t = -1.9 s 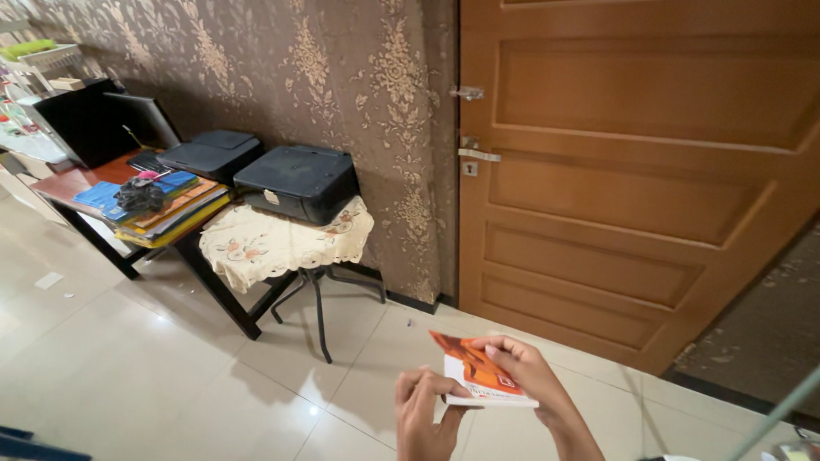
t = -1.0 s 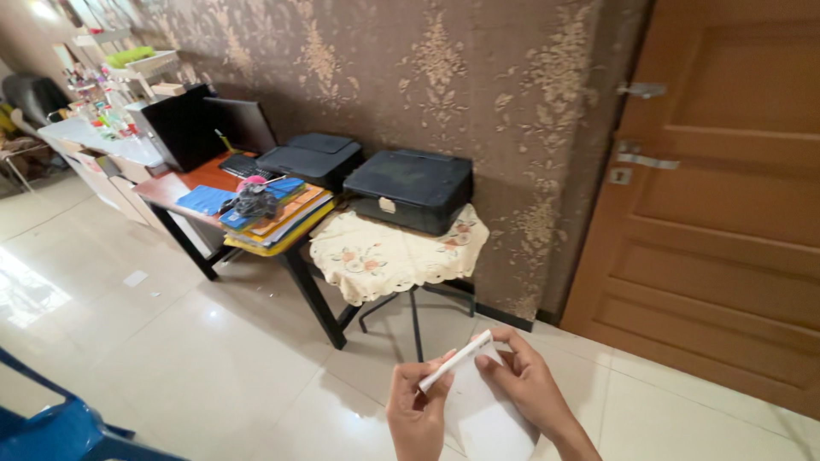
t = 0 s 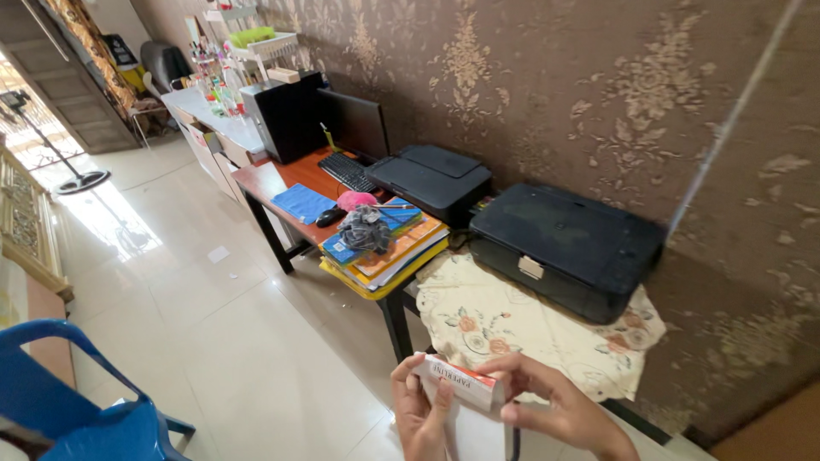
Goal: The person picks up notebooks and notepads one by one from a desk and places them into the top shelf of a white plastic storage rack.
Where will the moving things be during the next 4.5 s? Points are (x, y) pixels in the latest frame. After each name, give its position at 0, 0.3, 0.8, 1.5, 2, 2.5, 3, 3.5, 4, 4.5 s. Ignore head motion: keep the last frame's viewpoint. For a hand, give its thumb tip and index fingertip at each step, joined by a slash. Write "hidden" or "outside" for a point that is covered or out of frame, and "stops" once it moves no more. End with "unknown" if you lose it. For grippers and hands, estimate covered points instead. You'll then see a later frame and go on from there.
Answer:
orange Paperline notepad with red label: (466, 407) (408, 355) (328, 314) (301, 212) (291, 206) (249, 198) (243, 193) (255, 150) (268, 133) (269, 106)
left hand: (448, 382)/(420, 354) (404, 338)/(369, 309) (315, 297)/(312, 295) (313, 232)/(296, 203) (283, 203)/(278, 193) (236, 191)/(240, 187) (234, 193)/(235, 188) (246, 148)/(246, 140) (259, 132)/(263, 126) (261, 102)/(268, 94)
right hand: (502, 417)/(483, 372) (424, 343)/(423, 328) (338, 296)/(347, 275) (308, 217)/(330, 196) (295, 198)/(298, 191) (270, 170)/(272, 172) (251, 181)/(255, 177) (267, 142)/(268, 135) (276, 128)/(281, 123) (277, 105)/(283, 103)

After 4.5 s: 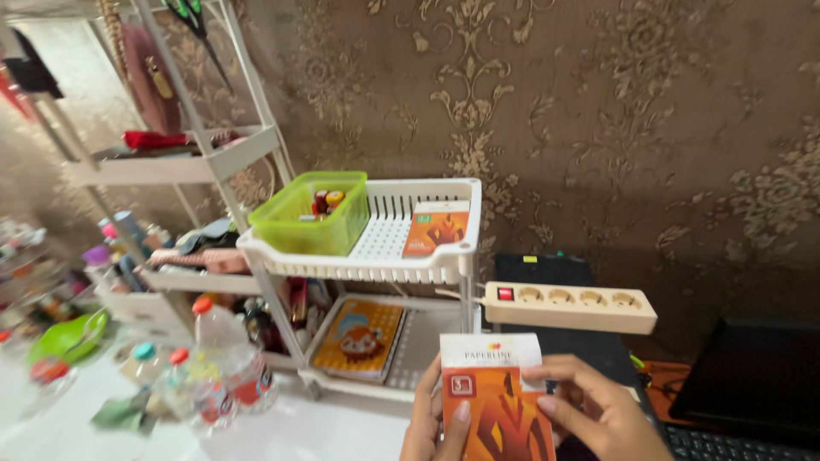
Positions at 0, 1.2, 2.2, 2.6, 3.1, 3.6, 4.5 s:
orange Paperline notepad with red label: (496, 402) (437, 204) (457, 235) (457, 220) (428, 153) (453, 199) (455, 220)
left hand: (462, 401)/(441, 355) (415, 200)/(420, 179) (417, 219)/(420, 221) (416, 197)/(421, 198) (405, 190)/(418, 205) (423, 209)/(424, 211) (411, 211)/(417, 197)
right hand: (544, 396)/(534, 373) (456, 203)/(438, 154) (458, 224)/(426, 214) (461, 208)/(431, 190) (461, 141)/(452, 129) (464, 161)/(441, 168) (463, 209)/(437, 195)

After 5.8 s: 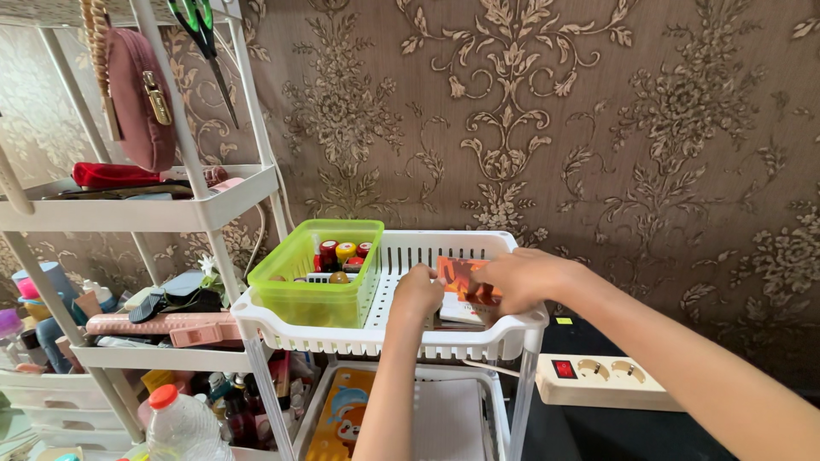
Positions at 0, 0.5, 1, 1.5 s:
left hand: (443, 279)/(432, 277) (432, 278)/(435, 279) (437, 285)/(438, 282) (441, 293)/(445, 288)
right hand: (486, 330)/(475, 295) (482, 331)/(469, 279) (482, 331)/(465, 286) (456, 300)/(458, 284)

